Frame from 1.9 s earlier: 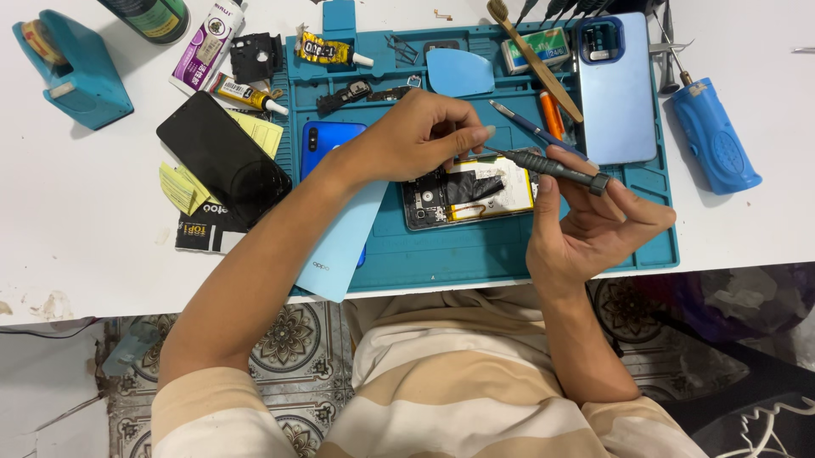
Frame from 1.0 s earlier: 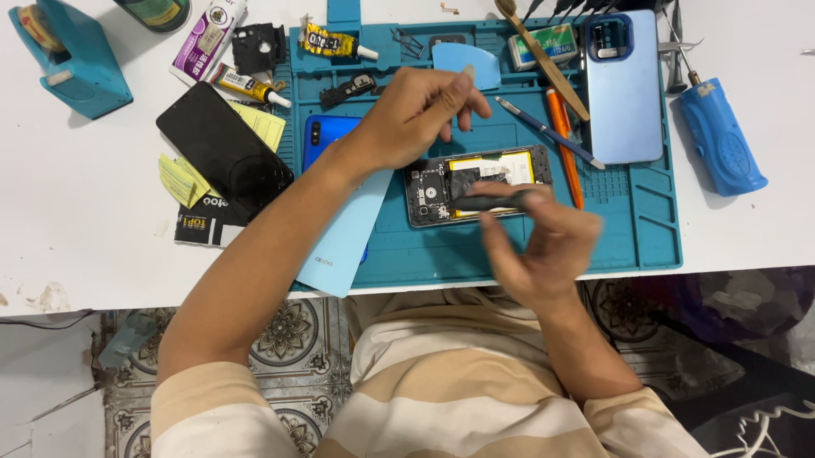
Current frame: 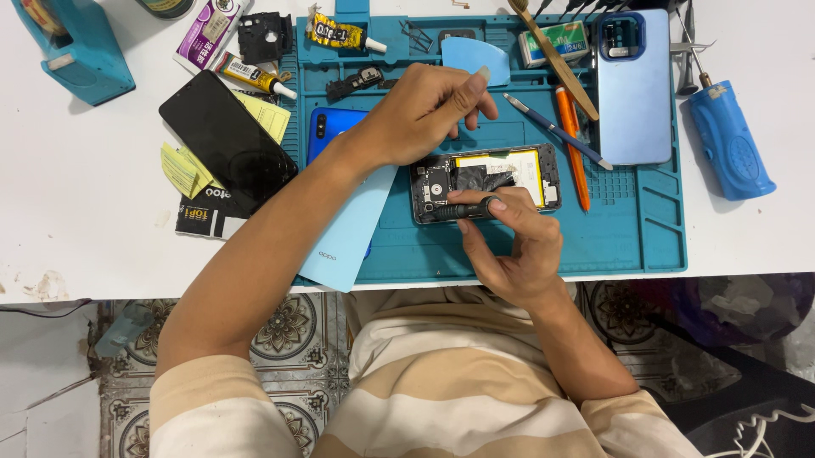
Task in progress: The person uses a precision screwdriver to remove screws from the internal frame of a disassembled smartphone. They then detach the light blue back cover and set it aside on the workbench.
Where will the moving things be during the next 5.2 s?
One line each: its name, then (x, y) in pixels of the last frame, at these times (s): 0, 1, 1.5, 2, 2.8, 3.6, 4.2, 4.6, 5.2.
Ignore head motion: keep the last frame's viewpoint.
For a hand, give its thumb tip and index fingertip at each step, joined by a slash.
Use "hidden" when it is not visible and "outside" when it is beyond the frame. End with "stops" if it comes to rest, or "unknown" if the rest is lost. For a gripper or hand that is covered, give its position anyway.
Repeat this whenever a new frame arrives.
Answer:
dark gray precision screwdriver: (463, 210) (460, 218) (441, 218) (438, 213) (432, 211) (433, 214) (442, 219) (466, 226) (542, 199)
left hand: (482, 84)/(486, 121) (490, 87)/(491, 127) (491, 92)/(493, 130) (485, 94)/(488, 131) (490, 99)/(478, 111) (486, 138)/(480, 127) (484, 135)/(473, 125) (486, 123)/(475, 115) (490, 131)/(477, 117)
right hand: (461, 220)/(496, 201) (460, 226)/(490, 209) (434, 232)/(440, 214) (431, 228)/(438, 209) (420, 243)/(428, 204) (432, 244)/(433, 211) (438, 230)/(457, 211) (453, 239)/(486, 216) (526, 208)/(598, 189)

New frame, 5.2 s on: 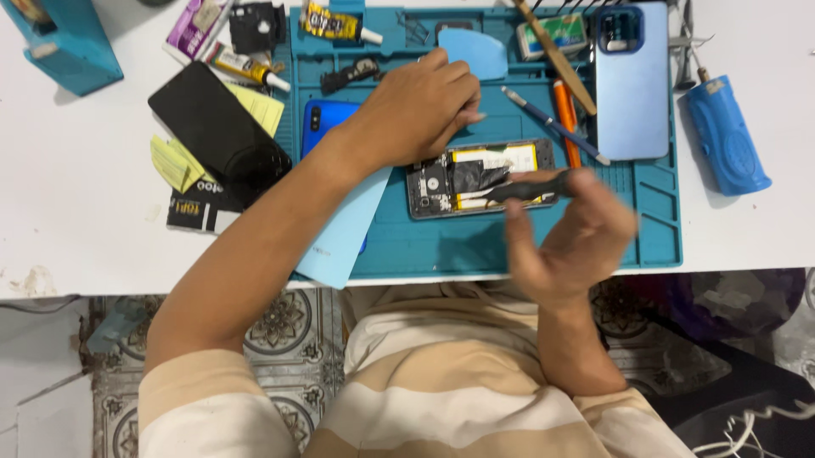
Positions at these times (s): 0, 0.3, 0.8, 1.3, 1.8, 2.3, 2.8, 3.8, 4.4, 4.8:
dark gray precision screwdriver: (525, 191) (541, 183) (571, 159) (571, 161) (568, 159) (499, 179) (491, 177) (480, 176) (476, 177) (473, 178)
left hand: (478, 121)/(464, 107) (487, 128)/(473, 114) (505, 128)/(497, 134) (502, 130)/(496, 138) (503, 134)/(495, 142) (487, 89)/(497, 121) (480, 77)/(494, 124) (466, 55)/(484, 110) stops
right hand: (510, 199)/(579, 180) (531, 185)/(601, 169) (567, 167)/(627, 184) (567, 167)/(630, 184) (563, 164)/(629, 180) (492, 191)/(534, 171) (485, 188)/(521, 166) (464, 201)/(490, 167) (455, 215)/(488, 176) (447, 220)/(481, 177)

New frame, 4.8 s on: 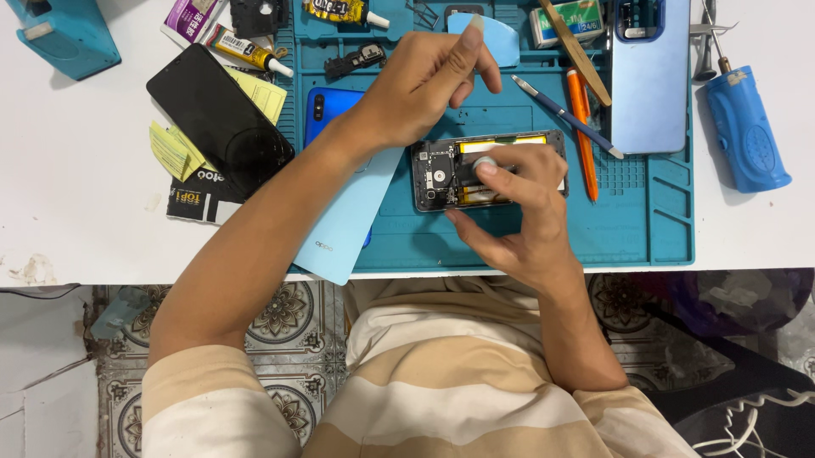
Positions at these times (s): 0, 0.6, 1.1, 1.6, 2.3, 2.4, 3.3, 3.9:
dark gray precision screwdriver: (476, 169) (502, 165) (532, 153) (595, 240) (618, 214) (620, 216) (629, 142) (593, 155)
left hand: (475, 44)/(488, 96) (485, 82)/(467, 80) (482, 113)/(479, 102) (494, 105)/(481, 99) (499, 112)/(487, 105) (503, 105)/(489, 98) (528, 103)/(505, 115) (533, 95)/(501, 131)
right hand: (450, 213)/(485, 168) (497, 176)/(538, 161) (543, 165)/(579, 174) (609, 231)/(654, 242) (604, 208)/(664, 210) (615, 205)/(677, 207) (613, 143)/(695, 156) (575, 158)/(611, 151)

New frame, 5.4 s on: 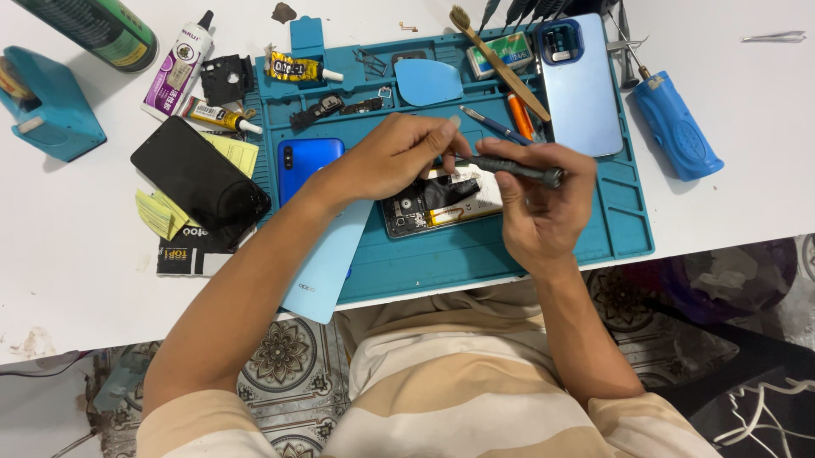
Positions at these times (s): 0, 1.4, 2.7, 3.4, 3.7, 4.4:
dark gray precision screwdriver: (509, 167) (533, 138) (547, 137) (555, 138) stops
left hand: (454, 127)/(462, 159) (429, 97)/(447, 124) (436, 144)/(428, 136) (426, 140)/(429, 128) (437, 148)/(431, 136) (425, 124)/(417, 122)
right hand: (498, 171)/(533, 150) (528, 145)/(559, 119) (552, 158)/(573, 121) (543, 151)/(584, 121) (559, 146)/(596, 119) (554, 143)/(593, 118)

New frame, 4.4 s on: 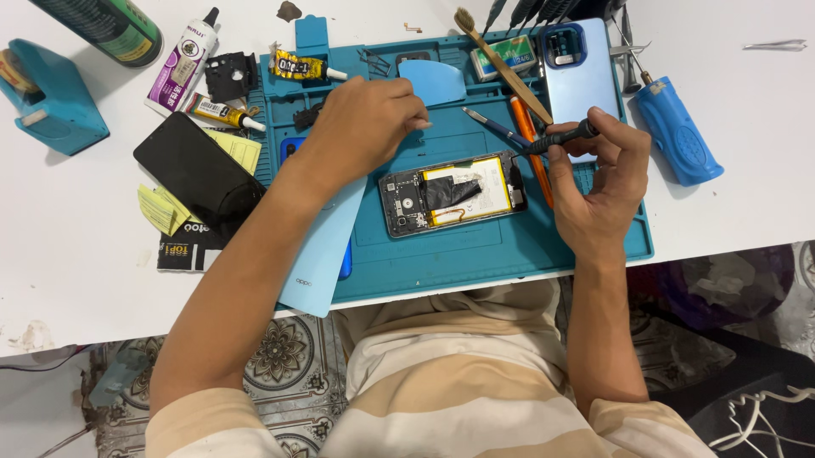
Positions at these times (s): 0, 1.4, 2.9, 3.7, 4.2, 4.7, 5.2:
dark gray precision screwdriver: (555, 140) (556, 140) (517, 169) (521, 165) (586, 192) (567, 191) (562, 190)
left hand: (425, 128)/(417, 125) (445, 132)/(432, 127) (460, 132)/(447, 146) (462, 138)/(450, 149) stops
right hand: (552, 148)/(591, 123) (554, 151)/(593, 127) (528, 180)/(573, 182) (537, 173)/(581, 172) (607, 185)/(642, 171) (580, 186)/(608, 173) (572, 188)/(598, 175)

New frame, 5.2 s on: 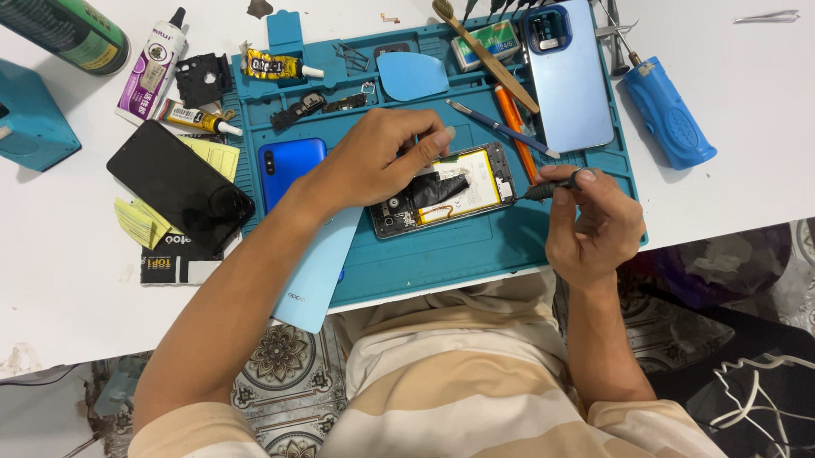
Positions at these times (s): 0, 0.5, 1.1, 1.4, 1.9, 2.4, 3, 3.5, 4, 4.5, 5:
dark gray precision screwdriver: (551, 187) (544, 188) (544, 187) (545, 184) (542, 187) (546, 185) (547, 188) (545, 186) (519, 187) (513, 186) (512, 184)
left hand: (451, 138)/(439, 152) (407, 77)/(400, 111) (414, 111)/(399, 120) (424, 142)/(415, 135) (419, 139)/(416, 134) (424, 143)/(417, 132) (423, 137)/(413, 133) (423, 114)/(408, 114) (450, 128)/(432, 148) (453, 134)/(431, 155) (453, 134)/(429, 156)
right hand: (562, 183)/(587, 171) (528, 192)/(569, 173) (540, 204)/(571, 164) (539, 202)/(570, 161) (541, 203)/(566, 166) (541, 200)/(578, 164) (545, 198)/(581, 170) (545, 189)/(577, 164) (540, 200)/(586, 213) (530, 199)/(574, 206) (530, 196)/(570, 203)

